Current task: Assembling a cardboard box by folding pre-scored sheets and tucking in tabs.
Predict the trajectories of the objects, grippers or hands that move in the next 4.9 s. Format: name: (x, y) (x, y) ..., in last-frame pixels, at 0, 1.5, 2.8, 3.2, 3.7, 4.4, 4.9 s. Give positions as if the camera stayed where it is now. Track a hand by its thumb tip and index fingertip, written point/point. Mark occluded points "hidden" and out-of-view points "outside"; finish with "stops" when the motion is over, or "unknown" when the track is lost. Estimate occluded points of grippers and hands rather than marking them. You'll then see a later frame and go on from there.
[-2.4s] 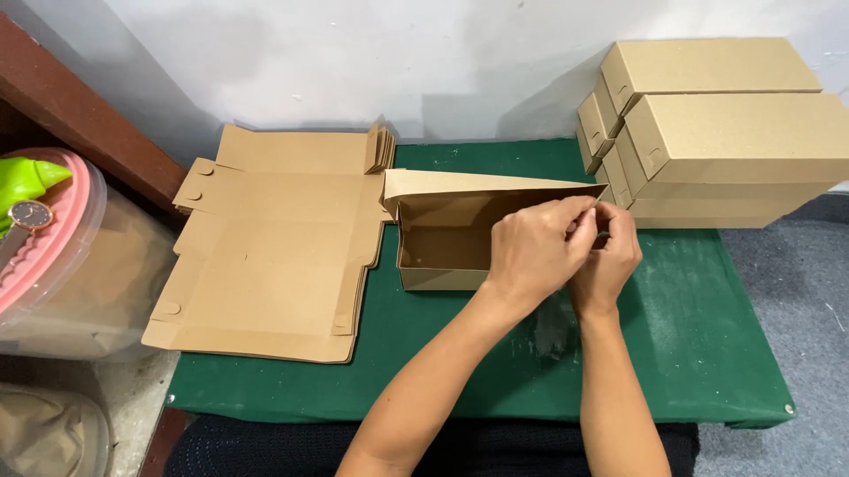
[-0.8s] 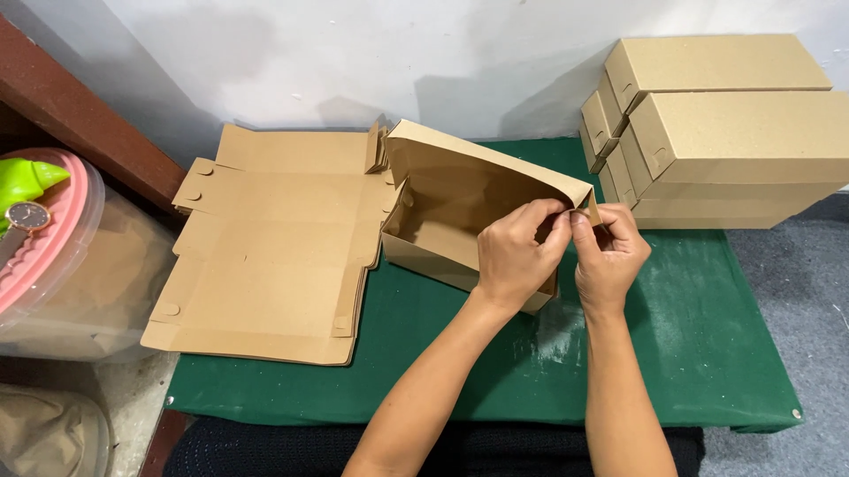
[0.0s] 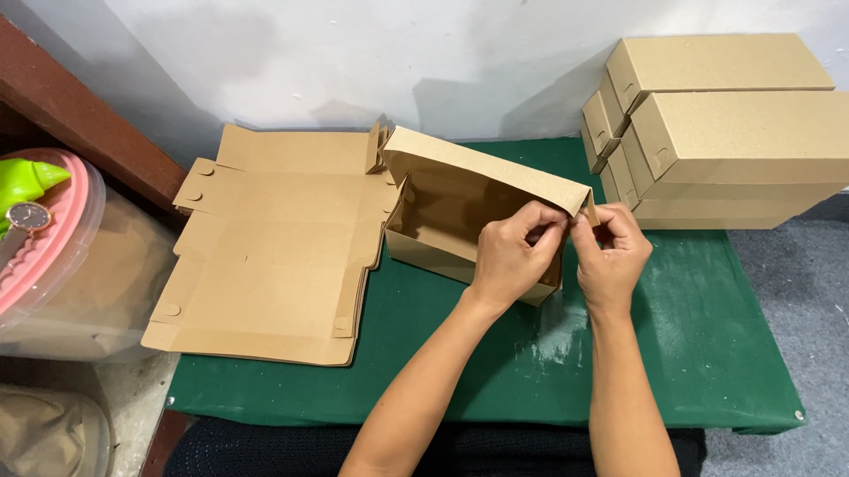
left hand: (557, 224)/(563, 221) (545, 226)/(556, 222) (549, 226)/(553, 227) (553, 226)/(548, 238) (555, 214)/(554, 221) (527, 233)/(549, 232) (372, 227)/(381, 209)
right hand: (576, 210)/(577, 219) (566, 217)/(574, 234) (561, 223)/(567, 225) (570, 226)/(580, 225) (558, 229)/(594, 222) (559, 216)/(595, 184) (587, 206)/(594, 175)

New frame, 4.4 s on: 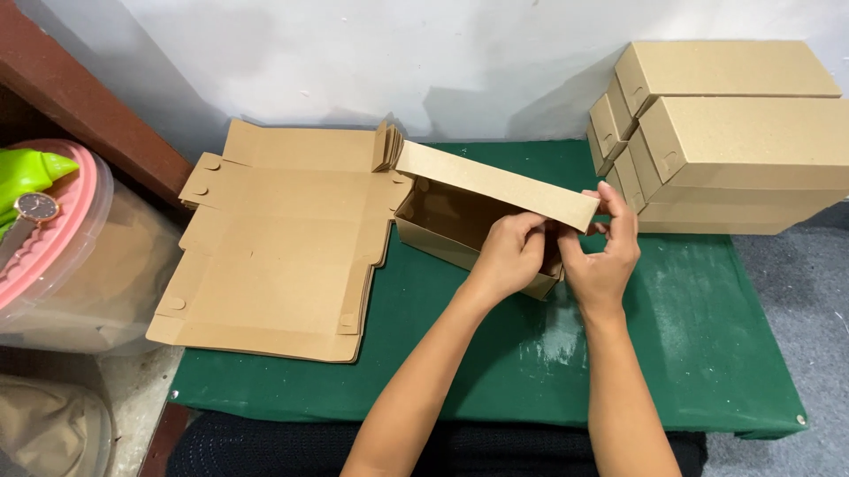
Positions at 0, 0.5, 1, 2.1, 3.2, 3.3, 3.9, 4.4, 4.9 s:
brown cardboard box with hinged lid: (491, 216) (495, 229) (500, 233) (502, 230) (501, 232) (499, 238) stops
left hand: (534, 234)/(556, 233) (381, 224)/(390, 206) (419, 217)/(414, 187) (390, 210)/(408, 166) (388, 207)/(408, 178) (388, 212)/(409, 184) (395, 233)/(413, 210) (386, 223)/(416, 213) (401, 221)/(421, 203)
right hand: (566, 217)/(603, 186) (594, 208)/(602, 178) (579, 216)/(600, 184) (600, 211)/(589, 229) (600, 221)/(593, 222) (597, 229)/(590, 224) (579, 237)/(581, 211) (598, 230)/(584, 215) (572, 279)/(590, 209)

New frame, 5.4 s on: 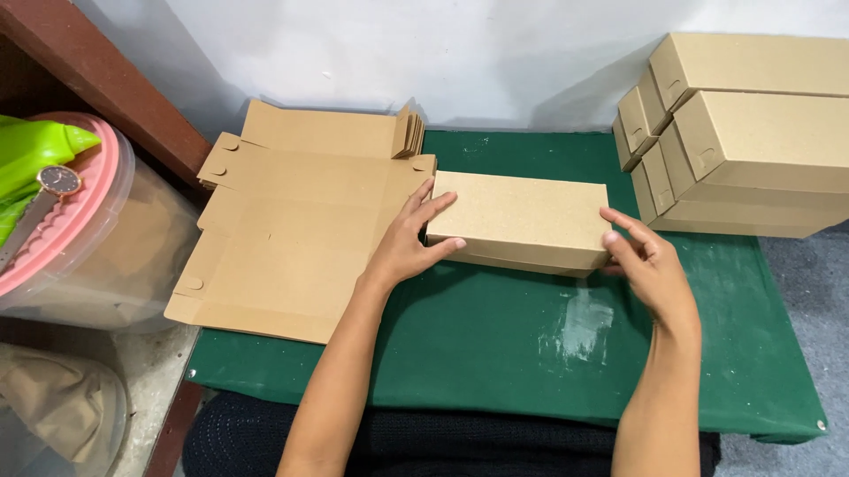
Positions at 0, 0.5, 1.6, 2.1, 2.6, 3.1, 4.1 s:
brown cardboard box with hinged lid: (519, 221) (516, 215) (519, 212) (523, 207) (524, 204) (524, 203) (668, 276)
left hand: (460, 243)/(454, 196) (486, 231)/(475, 199) (464, 242)/(472, 204) (462, 216)/(447, 178) (453, 213)/(433, 187) (453, 213)/(433, 184) (576, 310)/(575, 254)
right hand: (608, 235)/(600, 211) (592, 226)/(592, 214) (538, 239)/(563, 218) (576, 221)/(597, 197) (571, 219)/(606, 187) (587, 219)/(613, 192) (767, 306)/(775, 291)

